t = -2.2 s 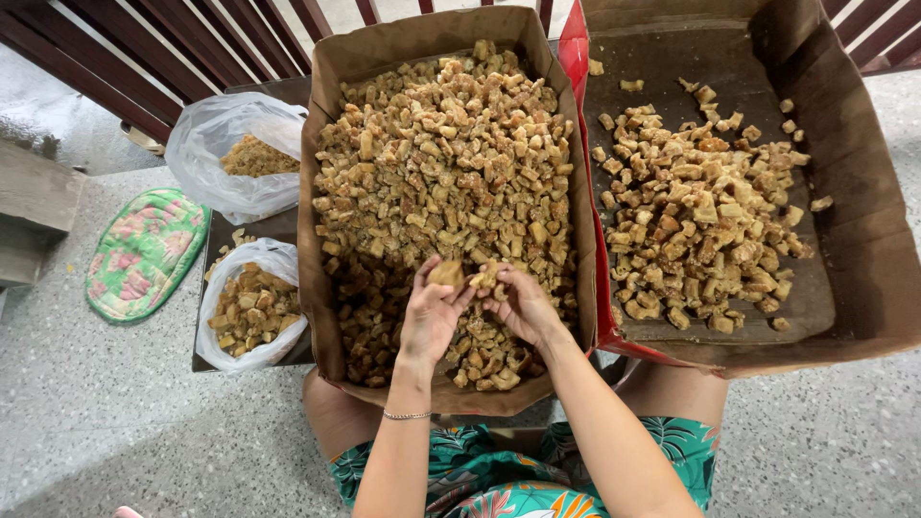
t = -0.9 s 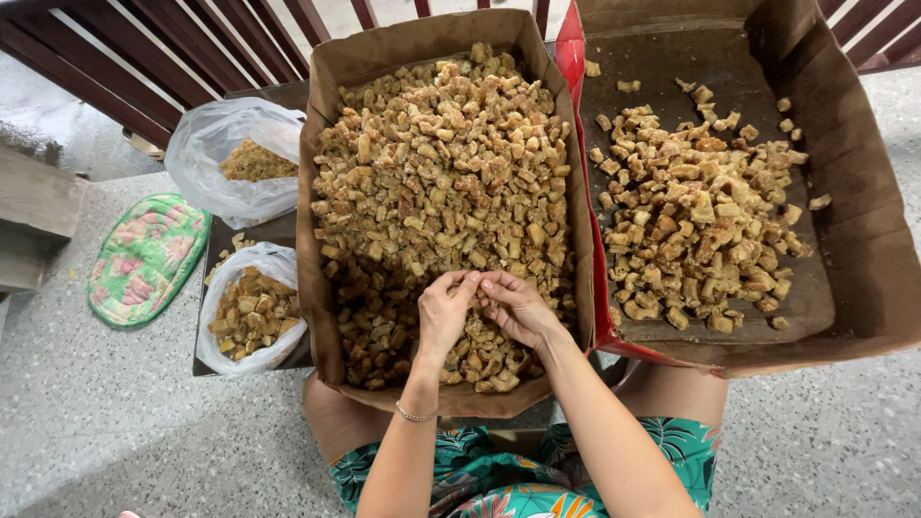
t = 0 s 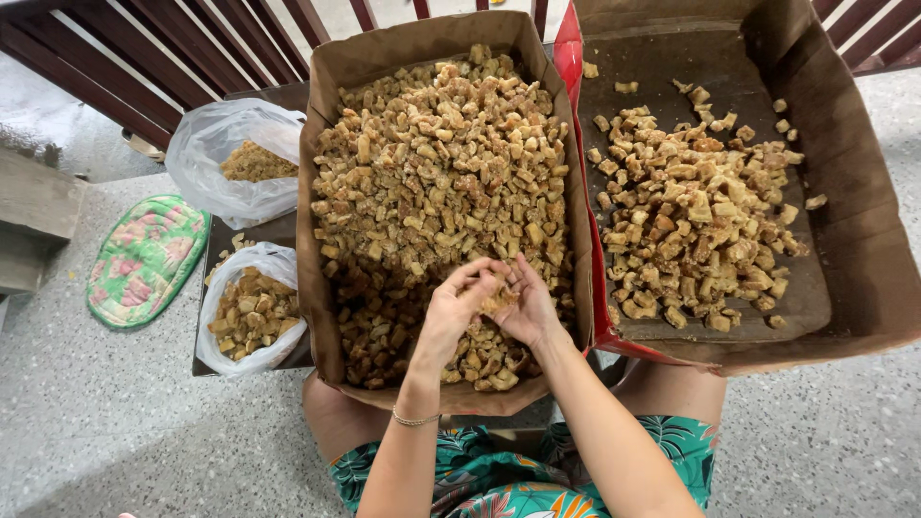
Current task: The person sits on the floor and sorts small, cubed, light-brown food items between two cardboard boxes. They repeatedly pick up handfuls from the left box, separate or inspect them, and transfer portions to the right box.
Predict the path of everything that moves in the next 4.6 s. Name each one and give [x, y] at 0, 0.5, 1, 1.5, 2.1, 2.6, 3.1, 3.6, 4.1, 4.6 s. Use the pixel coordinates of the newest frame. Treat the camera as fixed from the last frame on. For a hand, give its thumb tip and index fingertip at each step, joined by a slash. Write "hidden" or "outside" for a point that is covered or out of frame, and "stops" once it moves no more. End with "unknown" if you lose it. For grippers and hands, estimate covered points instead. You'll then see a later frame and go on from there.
handful of light-brown food cubes: [498, 292] [478, 292] [482, 292] [483, 291] [512, 284] [489, 292] [488, 290] [497, 278] [488, 293] [485, 281]
left hand: [489, 279]/[491, 262] [455, 270]/[467, 269] [447, 269]/[467, 278] [448, 268]/[471, 278] [448, 270]/[458, 262] [449, 268]/[451, 264] [441, 266]/[458, 267] [450, 268]/[472, 266] [474, 282]/[468, 256] [467, 284]/[459, 263]
right hand: [522, 258]/[498, 268] [483, 281]/[475, 273] [481, 277]/[476, 280] [488, 271]/[486, 281] [524, 257]/[513, 263] [478, 268]/[471, 268] [486, 269]/[476, 262] [505, 256]/[484, 262] [496, 260]/[474, 275] [483, 278]/[482, 265]

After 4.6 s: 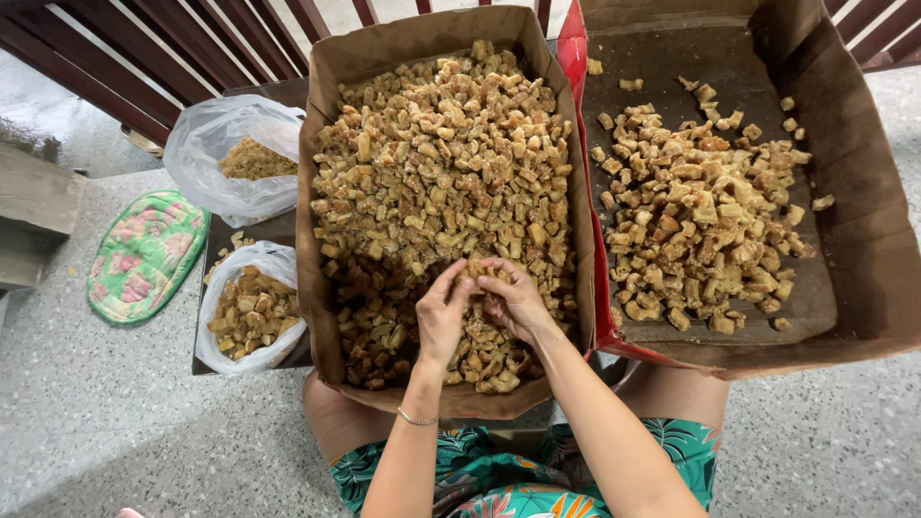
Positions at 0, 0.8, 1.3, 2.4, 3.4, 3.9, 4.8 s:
handful of light-brown food cubes: [485, 282] [485, 286] [485, 288] [492, 280] [679, 209] hidden hidden
left hand: [467, 284]/[460, 263] [468, 272]/[461, 263] [443, 271]/[455, 269] [460, 275]/[466, 263] [457, 282]/[445, 267] [498, 346]/[485, 307] [483, 240]/[490, 231]
right hand: [483, 278]/[483, 265] [483, 277]/[480, 268] [489, 271]/[481, 260] [505, 267]/[494, 257] [744, 177]/[679, 181] [612, 201]/[586, 209] [536, 242]/[483, 245]

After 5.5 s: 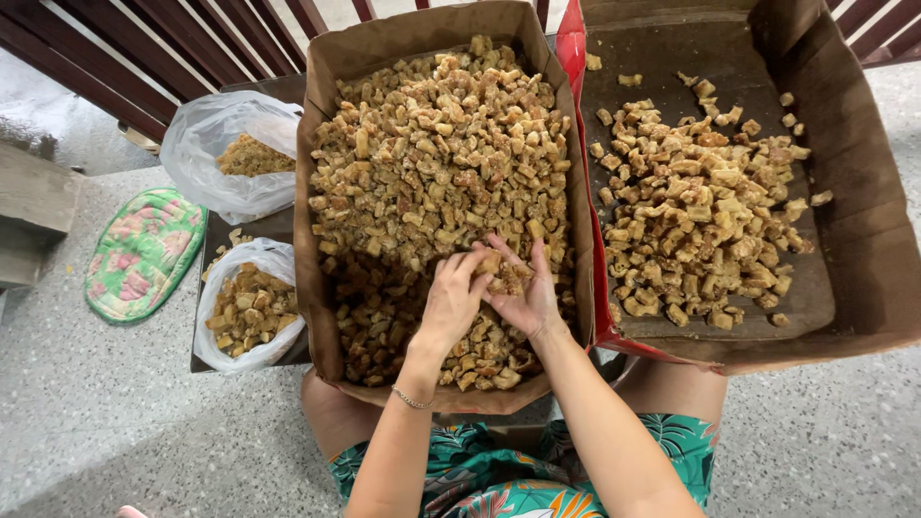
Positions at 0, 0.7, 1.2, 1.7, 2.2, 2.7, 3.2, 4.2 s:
handful of light-brown food cubes: [505, 273] [553, 255] [541, 258] [603, 217] hidden hidden hidden hidden
light-brown food cube: hidden hidden [479, 308] [401, 311] hidden hidden hidden hidden
left hand: [488, 274]/[486, 251] [512, 334]/[520, 320] [473, 314]/[485, 296] [401, 317]/[400, 305] [239, 337]/[227, 335] [420, 281]/[432, 272] [450, 294]/[454, 286] [282, 267]/[280, 274]
right hand: [544, 238]/[489, 234] [591, 233]/[557, 220] [577, 234]/[540, 228] [610, 188]/[608, 197] [705, 159]/[709, 164] [540, 238]/[531, 235] [544, 242]/[535, 240] [523, 246]/[513, 243]

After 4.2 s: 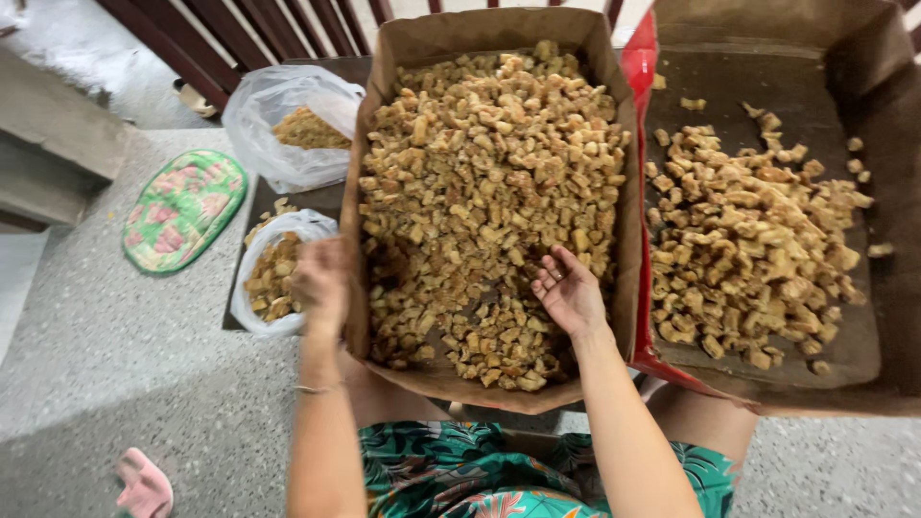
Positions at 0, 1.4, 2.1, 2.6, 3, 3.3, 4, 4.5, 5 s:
left hand: [333, 239]/[328, 246] [469, 213]/[443, 179] [471, 178]/[467, 153] [496, 114]/[480, 106] [515, 161]/[504, 157] [505, 220]/[487, 192] [456, 244]/[439, 222] [482, 268]/[480, 246] [511, 275]/[518, 262]
right hand: [567, 254]/[558, 249] [526, 171]/[552, 135] [541, 176]/[547, 177] [540, 156]/[561, 127] [522, 180]/[547, 158] [500, 222]/[529, 188] [533, 247]/[535, 228] [592, 245]/[573, 230] [594, 251]/[565, 235]

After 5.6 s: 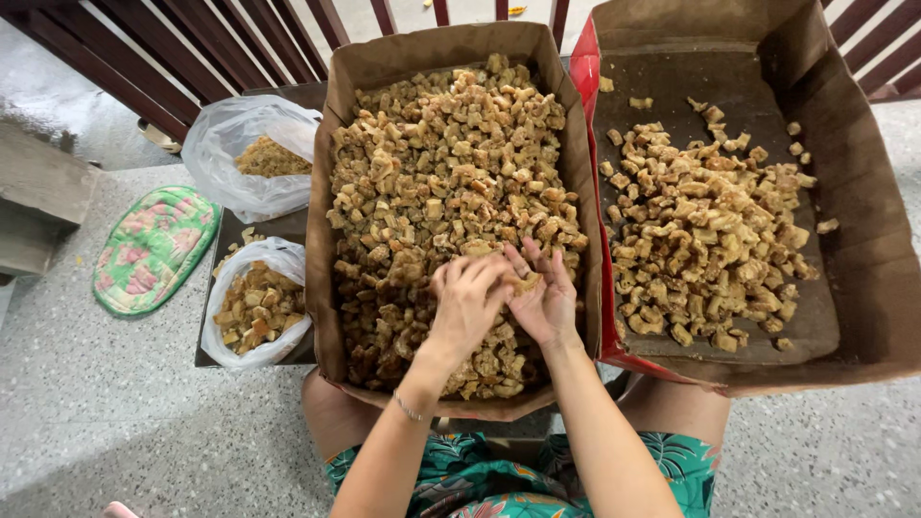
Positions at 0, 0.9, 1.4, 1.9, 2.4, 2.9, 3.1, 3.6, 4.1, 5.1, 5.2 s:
handful of light-brown food cubes: [521, 282] [489, 276] [490, 280] [498, 282] [534, 281] [522, 287] [512, 292] [516, 290] [527, 288] [509, 302] [507, 304]
left hand: [505, 293]/[507, 277] [473, 262]/[486, 267] [480, 270]/[487, 271] [473, 265]/[485, 265] [479, 305]/[477, 280] [459, 284]/[471, 264] [493, 303]/[508, 265] [509, 291]/[500, 270] [468, 264]/[495, 270] [496, 272]/[498, 270] [497, 270]/[498, 273]
right hand: [559, 252]/[527, 242] [506, 271]/[493, 259] [515, 268]/[497, 264] [506, 275]/[494, 263] [558, 253]/[540, 251] [537, 261]/[512, 252] [522, 269]/[502, 258] [524, 267]/[509, 264] [536, 258]/[517, 257] [509, 276]/[502, 271] [508, 278]/[499, 274]

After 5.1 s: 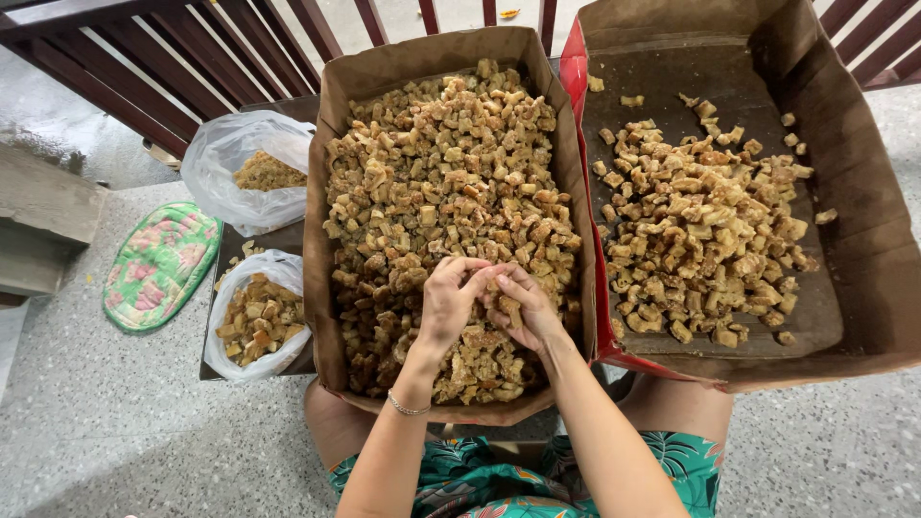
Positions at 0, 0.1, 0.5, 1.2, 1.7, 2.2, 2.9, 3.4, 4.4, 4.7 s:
handful of light-brown food cubes: [502, 302] [500, 304] [516, 291] [701, 192] hidden hidden hidden hidden hidden hidden
left hand: [487, 272]/[490, 270] [489, 270]/[490, 273] [498, 273]/[503, 263] [486, 343]/[477, 278] [472, 293]/[472, 266] [440, 257]/[481, 263] [479, 277]/[485, 280] [453, 262]/[476, 272] [497, 286]/[494, 280] [449, 254]/[469, 271]
right hand: [501, 277]/[495, 272] [501, 278]/[492, 274] [525, 263]/[504, 259] [690, 172]/[704, 158] [547, 235]/[535, 227] [547, 260]/[504, 251] [504, 279]/[500, 273] [506, 275]/[494, 272] stops

